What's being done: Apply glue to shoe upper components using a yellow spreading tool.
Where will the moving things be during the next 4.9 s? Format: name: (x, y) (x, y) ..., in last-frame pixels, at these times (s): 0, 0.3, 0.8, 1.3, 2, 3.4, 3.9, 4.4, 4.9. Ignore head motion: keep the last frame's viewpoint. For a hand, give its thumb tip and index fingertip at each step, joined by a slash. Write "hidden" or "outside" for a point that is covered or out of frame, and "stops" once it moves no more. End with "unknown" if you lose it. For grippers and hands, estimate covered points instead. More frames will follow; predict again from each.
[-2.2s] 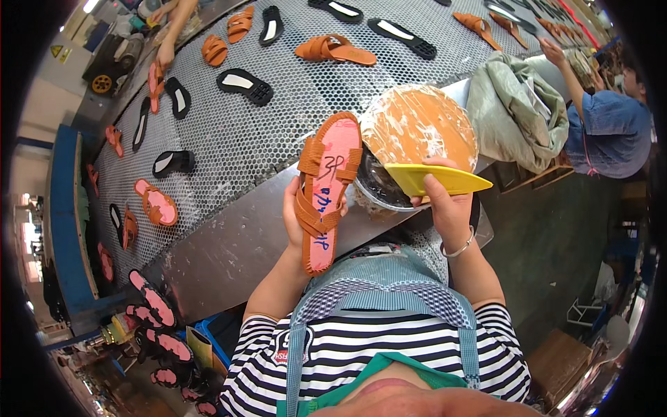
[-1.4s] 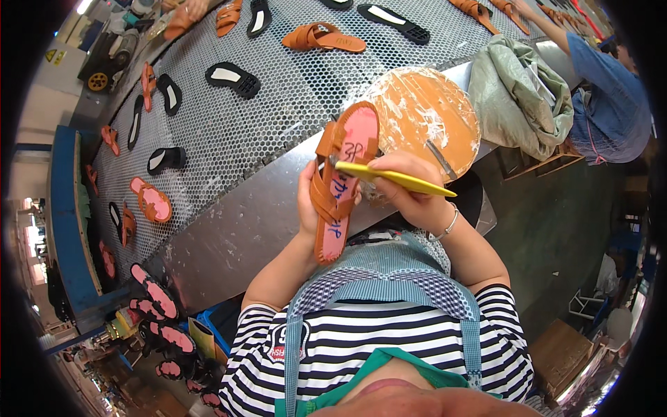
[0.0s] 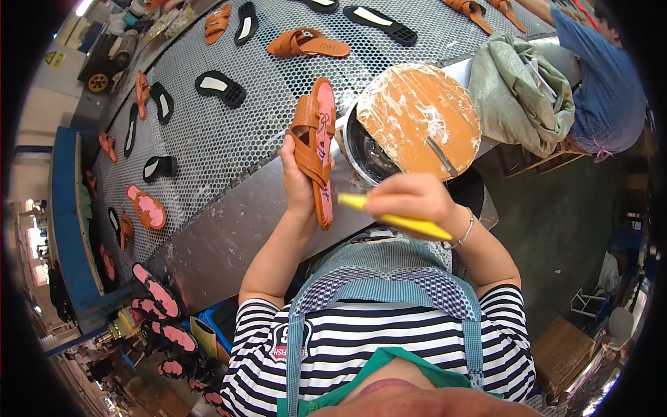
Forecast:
yellow glue brush: (394, 216) (392, 185) (431, 123) (416, 157) (431, 151) (424, 160) (422, 191) (432, 165) (451, 100)
brown sandal upper with blue writing: (317, 151) (337, 163) (349, 175) (270, 175) (277, 148) (366, 145) (361, 138) (367, 141) (378, 148)
left hand: (286, 137)/(315, 134) (305, 152)/(337, 142) (317, 164)/(342, 151) (257, 183)/(279, 166) (262, 155)/(269, 148) (340, 125)/(353, 130) (339, 116)/(352, 119) (351, 128)/(361, 133) (371, 146)/(371, 148)
right hand: (383, 217)/(368, 206) (381, 182)/(369, 170) (424, 118)/(420, 105) (410, 160)/(406, 145) (423, 154)/(417, 153) (409, 164)/(405, 148) (413, 191)/(403, 181) (423, 162)/(410, 151) (439, 100)/(437, 85)

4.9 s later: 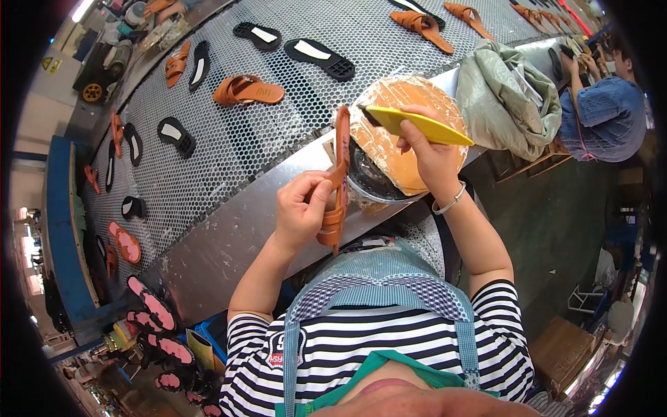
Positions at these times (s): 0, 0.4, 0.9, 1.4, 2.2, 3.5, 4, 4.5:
yellow glue brush: (417, 126) (392, 165) (419, 153) (422, 142) (444, 159) (431, 170) (433, 160) (436, 164)
brown sandal upper with blue writing: (337, 182) (327, 187) (174, 186) (154, 192) (163, 186) stops
brown sandal upper with pink underside: (248, 91) (248, 91) (248, 91) (248, 91) (238, 98) (309, 179) (358, 184) (355, 164)
left hand: (327, 182)/(329, 183) (319, 179)/(322, 180) (162, 187)/(167, 188) (177, 197)/(166, 200) (259, 108)/(246, 107) (287, 172)/(315, 159) (336, 164)/(371, 159) (333, 142)/(363, 133)
right hand: (403, 127)/(400, 110) (383, 171)/(375, 162) (408, 157)/(404, 146) (413, 143)/(410, 133) (434, 159)/(431, 146) (425, 171)/(418, 162) (419, 164)/(418, 148) (420, 171)/(419, 154)

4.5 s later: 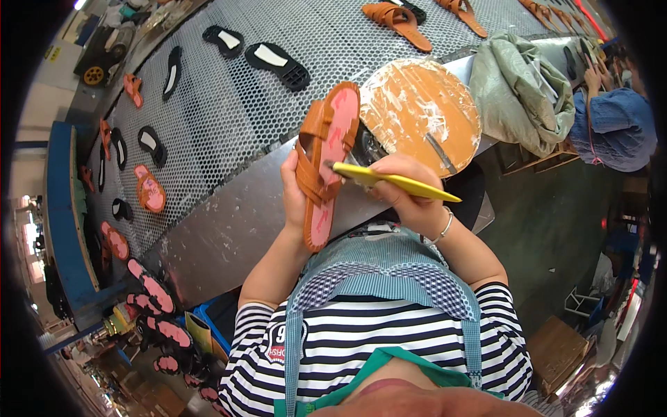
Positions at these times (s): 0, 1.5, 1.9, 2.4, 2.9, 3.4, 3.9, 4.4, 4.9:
yellow glue brush: (394, 181) (430, 125) (437, 111) (422, 128) (411, 168) (433, 146) (427, 129) (419, 187) (425, 182)
brown sandal upper with pink underside: (327, 165) (321, 155) (333, 161) (339, 167) (278, 160) (320, 152) (367, 152) (359, 137) (357, 128)
left hand: (289, 151)/(323, 139) (295, 158)/(321, 146) (304, 169)/(330, 154) (305, 159)/(332, 154) (270, 176)/(278, 175) (283, 141)/(300, 145) (336, 134)/(350, 147) (329, 122)/(342, 134) (329, 110)/(342, 122)
right hand: (376, 188)/(373, 171) (416, 127)/(410, 111) (433, 106)/(426, 94) (420, 123)/(410, 111) (410, 169)/(406, 159) (427, 145)/(420, 141) (415, 134)/(409, 117) (404, 186)/(397, 174) (411, 188)/(402, 175)

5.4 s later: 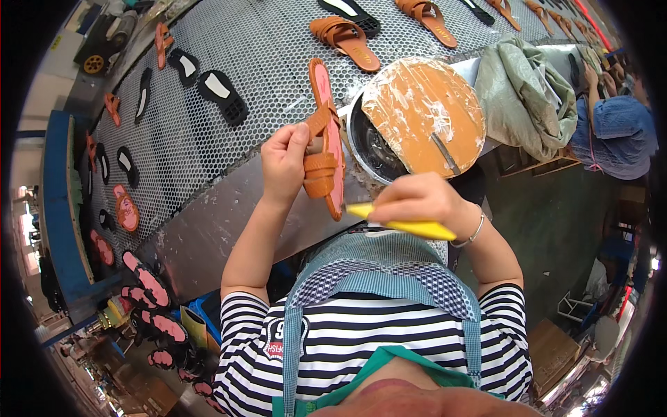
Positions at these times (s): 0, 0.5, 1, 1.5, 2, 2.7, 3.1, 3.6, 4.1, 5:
yellow glue brush: (402, 221) (417, 157) (421, 134) (416, 110) (422, 117) (407, 143) (402, 145) (395, 170) (381, 179) (414, 141)
brown sandal upper with pink underside: (324, 141) (347, 153) (361, 163) (363, 153) (362, 136) (328, 103) (334, 108) (305, 108) (324, 106) (168, 138)
left hand: (301, 126)/(313, 140) (324, 150)/(331, 152) (348, 161)/(348, 161) (327, 134)/(339, 148) (320, 122)/(333, 136) (282, 105)/(299, 114) (286, 109)/(302, 116) (260, 117)/(276, 121) (280, 114)/(298, 122) (147, 154)/(155, 147)
right hand: (393, 220)/(374, 214) (404, 161)/(396, 145) (412, 134)/(406, 119) (412, 107)/(401, 99) (407, 110)/(409, 93) (406, 141)/(396, 129) (397, 144)/(391, 130) (395, 173)/(383, 163) (382, 184)/(367, 179) (410, 141)/(398, 129)

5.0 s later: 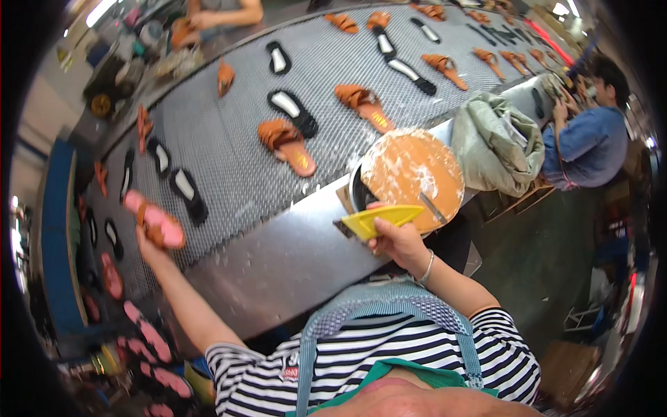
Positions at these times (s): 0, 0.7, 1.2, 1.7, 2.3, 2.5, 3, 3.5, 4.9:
yellow glue brush: (379, 220) (369, 219) (386, 218) (414, 209) (425, 207) (428, 208) (424, 213) (425, 205) (418, 189)
brown sandal upper with pink underside: (154, 220) (156, 241) stops
brown sandal upper with pink underside: (287, 146) (287, 146) (287, 146) (287, 146) (289, 155) (281, 155) (286, 170) (351, 196) (405, 181)
left hand: (135, 232)/(142, 225) (141, 245)/(145, 247) (205, 213)/(213, 222) (255, 201)/(256, 202) (272, 172)/(258, 165) (272, 166)/(254, 160) (253, 183)/(250, 180) (310, 241)/(283, 219) (328, 208)/(357, 203)
right hand: (374, 222)/(363, 210) (364, 222)/(355, 212) (381, 223)/(371, 210) (411, 209)/(402, 199) (424, 206)/(416, 196) (425, 209)/(418, 199) (419, 215)/(412, 202) (414, 208)/(412, 195) (408, 192)/(404, 179)

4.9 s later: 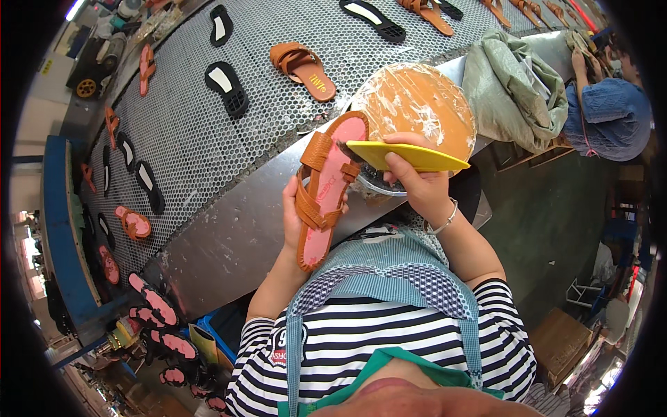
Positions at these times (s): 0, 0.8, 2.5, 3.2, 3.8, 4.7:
yellow glue brush: (404, 156) (399, 176) (405, 170) (430, 126) (429, 130) (483, 103)
brown sandal upper with pink underside: (329, 189) (344, 165) (365, 131) (375, 140) (312, 143) (346, 137)
left hand: (291, 176)/(330, 167) (300, 161)/(340, 152) (317, 146)/(340, 137) (315, 158)/(338, 143) (279, 174)/(287, 181) (283, 145)/(305, 144)
right hand: (390, 160)/(385, 140) (379, 182)/(373, 166) (394, 169)/(385, 155) (419, 127)/(411, 114) (423, 135)/(416, 132) (485, 96)/(472, 88)

